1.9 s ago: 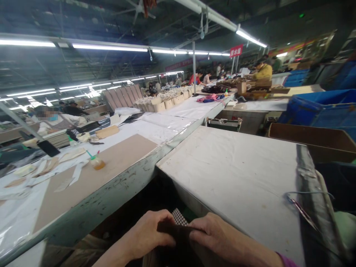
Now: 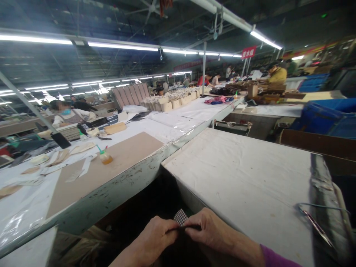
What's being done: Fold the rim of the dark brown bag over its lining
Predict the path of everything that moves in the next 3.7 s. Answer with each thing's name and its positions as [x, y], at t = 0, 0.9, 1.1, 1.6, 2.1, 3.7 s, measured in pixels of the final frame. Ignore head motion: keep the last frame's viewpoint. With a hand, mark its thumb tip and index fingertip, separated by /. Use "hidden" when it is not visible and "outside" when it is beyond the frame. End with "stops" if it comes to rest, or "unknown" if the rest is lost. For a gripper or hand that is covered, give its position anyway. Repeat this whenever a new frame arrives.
dark brown bag with lining: [181, 250] [184, 240] [179, 244] [173, 247] [171, 233] [179, 243]
left hand: [178, 234]/[181, 242] [166, 225]/[167, 230] [161, 232]/[162, 233] [162, 230]/[158, 230] [165, 230]/[166, 235] [154, 230]/[157, 229]
right hand: [189, 232]/[188, 240] [191, 225]/[188, 226] [186, 229]/[178, 227] [177, 229]/[174, 229] [181, 231]/[179, 233] [198, 234]/[187, 227]

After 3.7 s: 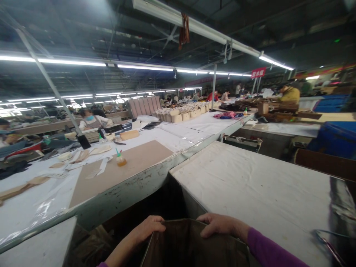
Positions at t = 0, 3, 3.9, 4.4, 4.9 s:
dark brown bag with lining: [186, 245] [189, 252] [203, 255] [191, 254] [186, 255]
left hand: [164, 229]/[166, 230] [178, 260]/[180, 258] unknown
right hand: [206, 237]/[194, 232] outside/[196, 260] [219, 248]/[213, 231] [197, 239]/[199, 238] [193, 235]/[194, 237]

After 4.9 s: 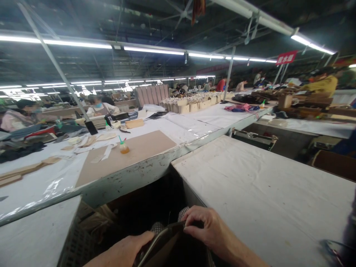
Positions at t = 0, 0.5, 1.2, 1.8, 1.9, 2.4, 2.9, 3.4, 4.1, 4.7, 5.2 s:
dark brown bag with lining: [176, 249] [189, 254] [188, 250] [191, 254] [191, 254] [191, 253] [191, 256] [191, 255] [193, 255] [177, 262] [160, 263]
left hand: outside/[165, 252] [180, 242]/[185, 236] [180, 238]/[180, 234] [182, 245]/[183, 243] [181, 244]/[183, 244] [183, 241]/[184, 242] [181, 244]/[183, 244] [184, 244]/[185, 244] [186, 255]/[183, 251] [165, 263]/[170, 229] outside
right hand: [186, 230]/[186, 233] [189, 234]/[187, 235] [192, 232]/[191, 235] [189, 238]/[190, 239] [189, 237]/[190, 238] [191, 232]/[190, 236] [190, 237]/[191, 239] [189, 233]/[191, 238] [189, 232]/[191, 236] [182, 228]/[175, 230] [177, 215]/[174, 216]

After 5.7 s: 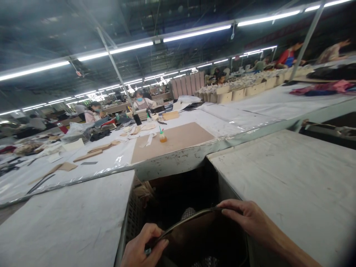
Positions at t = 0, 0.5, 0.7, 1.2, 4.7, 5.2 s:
dark brown bag with lining: [203, 240] [199, 236] [200, 237] [204, 237] [212, 217] [204, 217]
left hand: [164, 236]/[160, 239] [160, 235]/[166, 229] [160, 235]/[168, 227] [172, 236]/[178, 238] unknown
right hand: [221, 209]/[217, 211] [218, 209]/[213, 212] [217, 209]/[213, 212] [217, 209]/[213, 212] [239, 212]/[233, 208] [234, 207]/[230, 208]

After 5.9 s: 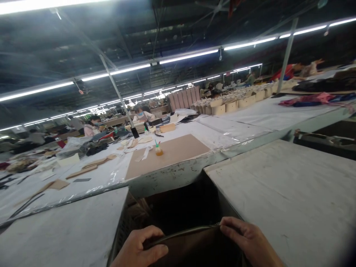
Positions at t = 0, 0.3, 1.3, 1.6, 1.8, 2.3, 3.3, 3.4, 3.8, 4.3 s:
dark brown bag with lining: [196, 248] [197, 251] [205, 256] [205, 256] [205, 258] [199, 264] [180, 262] [180, 261] [200, 265] [206, 263]
left hand: [165, 245]/[165, 244] [168, 247]/[169, 249] [191, 244]/[193, 243] [191, 241]/[194, 247] [191, 239]/[191, 250] [187, 244]/[180, 257] [144, 255]/outside [145, 255]/outside [183, 245]/[182, 255] [198, 240]/[191, 251]
right hand: [220, 225]/[218, 230] [215, 228]/[216, 236] [210, 232]/[211, 240] [212, 233]/[213, 241] [211, 235]/[212, 242] [205, 237]/[207, 247] [202, 230]/[205, 237] [202, 231]/[204, 238] [201, 238]/[201, 242] [205, 239]/[203, 242]

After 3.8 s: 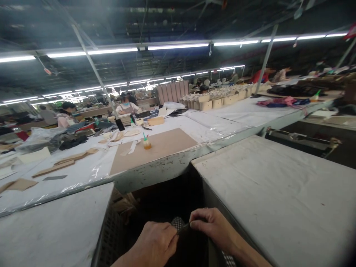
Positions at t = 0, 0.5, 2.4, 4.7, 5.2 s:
dark brown bag with lining: [190, 248] [196, 246] [225, 266] outside outside
left hand: [175, 233]/[173, 242] [189, 226]/[182, 238] [212, 245]/[211, 235] [217, 250]/[216, 248] [215, 258]/[214, 253]

